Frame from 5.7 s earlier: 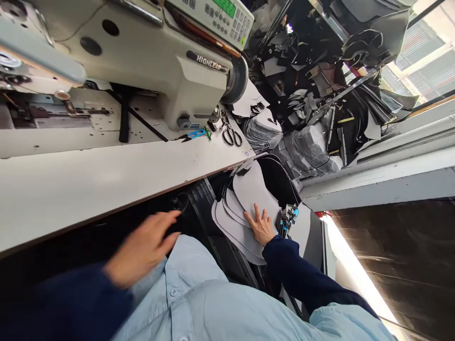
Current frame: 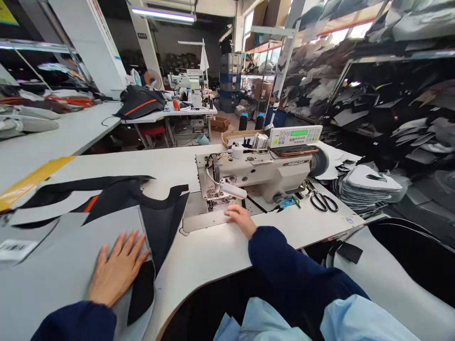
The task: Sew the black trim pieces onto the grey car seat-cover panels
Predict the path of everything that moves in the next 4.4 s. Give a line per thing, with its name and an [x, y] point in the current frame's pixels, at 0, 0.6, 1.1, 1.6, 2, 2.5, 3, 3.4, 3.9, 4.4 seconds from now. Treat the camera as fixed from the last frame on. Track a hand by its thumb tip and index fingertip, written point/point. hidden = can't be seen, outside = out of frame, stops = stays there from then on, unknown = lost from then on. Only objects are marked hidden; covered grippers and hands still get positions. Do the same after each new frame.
grey seat-cover panel with black tabs: [78, 265] [130, 242] stops
blue pen-shaped tool: [286, 203] [286, 203] [286, 203] [282, 203] [266, 203] [247, 203] [227, 203] [227, 203] [226, 204] [227, 211]
left hand: [141, 253]/[146, 237] [229, 215]/[227, 205] [238, 211]/[237, 202] [200, 248]/[204, 236] [196, 239]/[198, 230] stops
right hand: [228, 213]/[229, 211] [232, 208]/[229, 206] [260, 214]/[254, 211] [290, 207]/[282, 206] [230, 210]/[226, 204] [229, 208]/[226, 205] [227, 209]/[225, 202] [228, 208]/[226, 203] [229, 208]/[220, 202] [232, 213]/[219, 208]

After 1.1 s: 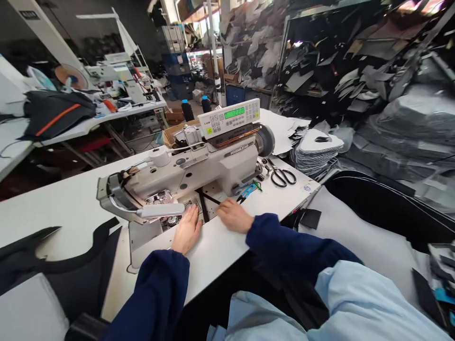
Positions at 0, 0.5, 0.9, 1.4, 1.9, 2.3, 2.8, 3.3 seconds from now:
blue pen-shaped tool: [248, 191] [245, 192] [229, 198] [209, 205] [186, 213] [187, 213] [186, 214] [188, 222]
left hand: [198, 220]/[197, 208] [148, 291]/[157, 268] [149, 275]/[154, 260] stops
right hand: [220, 215]/[215, 213] [250, 197]/[243, 196] [186, 223]/[182, 217] [187, 220]/[185, 217] [182, 223]/[181, 215] [184, 222]/[183, 215] [186, 221]/[175, 217] [190, 226]/[174, 225]

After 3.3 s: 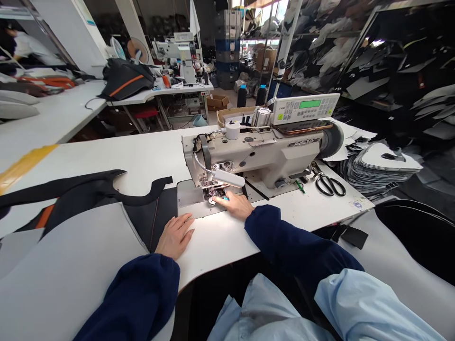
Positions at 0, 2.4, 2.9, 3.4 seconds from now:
empty metal bobbin: [212, 201] hidden [323, 185] [323, 185]
left hand: [191, 229]/[194, 220] [320, 189]/[320, 187] [306, 201]/[309, 195] [326, 213]/[321, 205]
right hand: [229, 201]/[215, 196] [337, 160]/[328, 161] unknown

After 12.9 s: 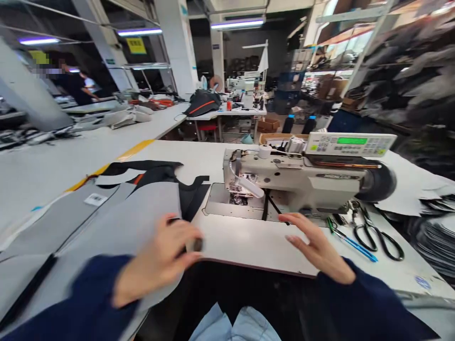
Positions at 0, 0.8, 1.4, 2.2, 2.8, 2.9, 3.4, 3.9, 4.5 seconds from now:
bobbin with black thread: [197, 244] [218, 247] [232, 249] [173, 198] [200, 224] [197, 225] [222, 255] [227, 272] [231, 275]
left hand: [215, 254]/[219, 245] [235, 247]/[249, 241] [228, 252]/[230, 243] [176, 199]/[168, 196] [198, 229]/[198, 219] [197, 229]/[195, 218] [218, 265]/[220, 260] [223, 274]/[225, 269] [227, 279]/[231, 274]
right hand: [292, 234]/[282, 219] [243, 244]/[249, 260] [237, 243]/[233, 250] unknown

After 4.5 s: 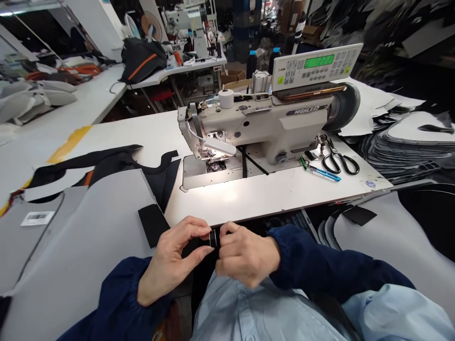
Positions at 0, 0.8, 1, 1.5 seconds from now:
right hand: [226, 250]/[223, 258] [223, 239]/[218, 247] [223, 251]/[221, 259] [223, 238]/[221, 247]

